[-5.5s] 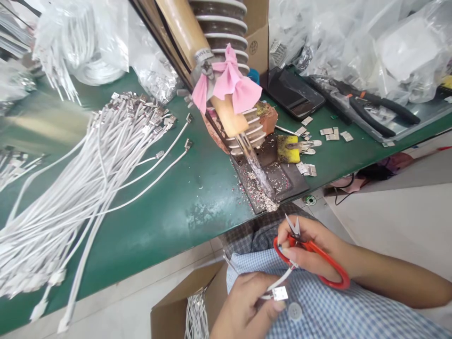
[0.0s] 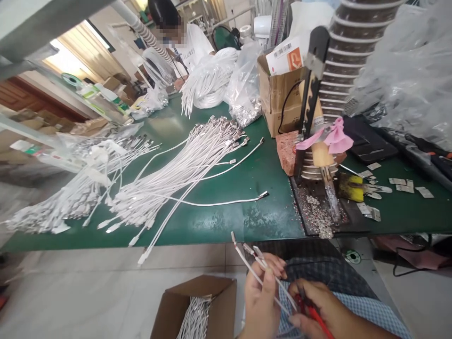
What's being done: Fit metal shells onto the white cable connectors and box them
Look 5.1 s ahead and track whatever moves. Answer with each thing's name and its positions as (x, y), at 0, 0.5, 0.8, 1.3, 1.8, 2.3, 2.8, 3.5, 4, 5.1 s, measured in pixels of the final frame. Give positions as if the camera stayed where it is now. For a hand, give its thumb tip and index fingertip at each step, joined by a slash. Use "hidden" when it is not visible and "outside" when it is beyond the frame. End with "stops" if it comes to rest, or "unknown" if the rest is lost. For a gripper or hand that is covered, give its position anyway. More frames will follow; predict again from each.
red-handled scissors: (309, 309) (337, 295) (340, 291) (345, 291) (341, 285) (341, 286) (339, 283) (344, 289) (348, 291) (349, 289)
small bunch of white USB cables: (263, 273) (288, 283) (304, 284) (297, 290) (296, 288) (296, 287) (295, 285) (297, 287) (304, 292) (305, 288)
left hand: (270, 271)/(277, 278) (302, 293)/(311, 309) (302, 299)/(316, 314) (311, 299)/(308, 314) (306, 295)/(307, 304) (305, 294)/(309, 301) (307, 292)/(307, 297) (309, 294)/(307, 302) (317, 303)/(310, 324) (311, 301)/(310, 318)
right hand: (291, 320)/(296, 314) (311, 303)/(310, 291) (314, 290)/(312, 293) (318, 289)/(313, 289) (317, 282)/(312, 286) (318, 280)/(311, 284) (316, 276)/(309, 281) (322, 288)/(310, 282) (316, 285)/(324, 296) (318, 281)/(325, 296)

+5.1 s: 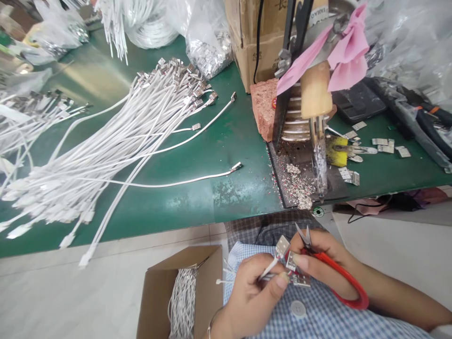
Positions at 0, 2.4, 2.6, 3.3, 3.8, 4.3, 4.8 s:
red-handled scissors: (327, 266) hidden outside stops
small bunch of white USB cables: (280, 265) (277, 237) (285, 233) (291, 241) (296, 244) (302, 252) (304, 250)
left hand: (285, 278)/(283, 291) (290, 239)/(293, 239) (297, 235)/(300, 237) (301, 246)/(302, 246) (304, 252)/(305, 256) (306, 254)/(311, 259) (303, 251)/(311, 254)

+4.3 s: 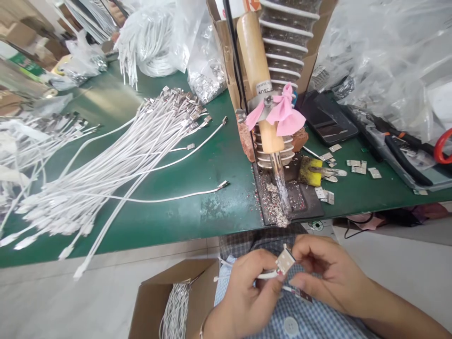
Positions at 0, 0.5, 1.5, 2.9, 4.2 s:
small bunch of white USB cables: (278, 271) (279, 270) (272, 232) (272, 228) (271, 228)
left hand: (282, 274)/(284, 278) (279, 270)/(286, 273) (279, 236)/(282, 240) (279, 233)/(283, 235) (280, 235)/(285, 236)
right hand: (287, 278)/(297, 274) (292, 267)/(293, 282) (308, 237)/(310, 249) (308, 233)/(312, 245) (308, 236)/(309, 246)

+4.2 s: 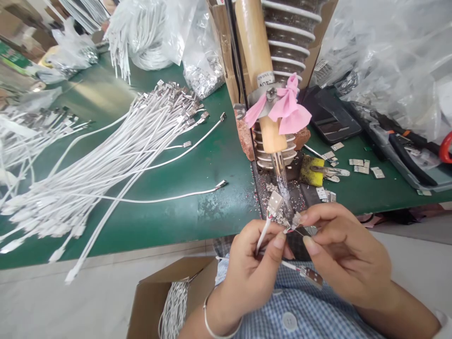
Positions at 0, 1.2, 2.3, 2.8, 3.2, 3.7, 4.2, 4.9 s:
right hand: (310, 240)/(312, 251) (309, 240)/(306, 247) (308, 240)/(305, 247) (309, 240)/(308, 251) (309, 240)/(309, 250) (308, 239)/(305, 247) (306, 237)/(302, 246) (306, 242)/(302, 251)

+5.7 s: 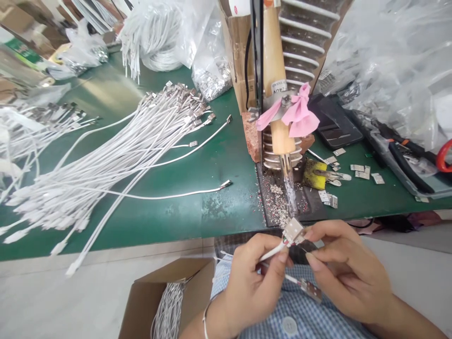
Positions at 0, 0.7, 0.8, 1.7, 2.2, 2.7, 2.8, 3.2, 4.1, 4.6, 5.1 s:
small bunch of white USB cables: (282, 247) (281, 230) (281, 229) (282, 232) (284, 239) (284, 246) (286, 255) (297, 276) (276, 298) (270, 298) (264, 298)
white USB cable: hidden hidden hidden hidden hidden hidden hidden hidden (221, 253) outside hidden
left hand: (284, 254)/(289, 257) (283, 239)/(290, 241) (283, 239)/(290, 240) (283, 241)/(290, 241) (283, 246)/(291, 245) (285, 254)/(292, 255) (288, 263)/(294, 268) (290, 281)/(295, 287) (221, 266)/(231, 267) outside (189, 291)/(193, 272)
right hand: (317, 253)/(315, 262) (309, 234)/(305, 240) (308, 233)/(305, 240) (307, 232)/(305, 240) (308, 238)/(305, 248) (315, 248)/(314, 256) (323, 248)/(326, 259) (322, 274)/(313, 264) (310, 283)/(303, 291) unknown

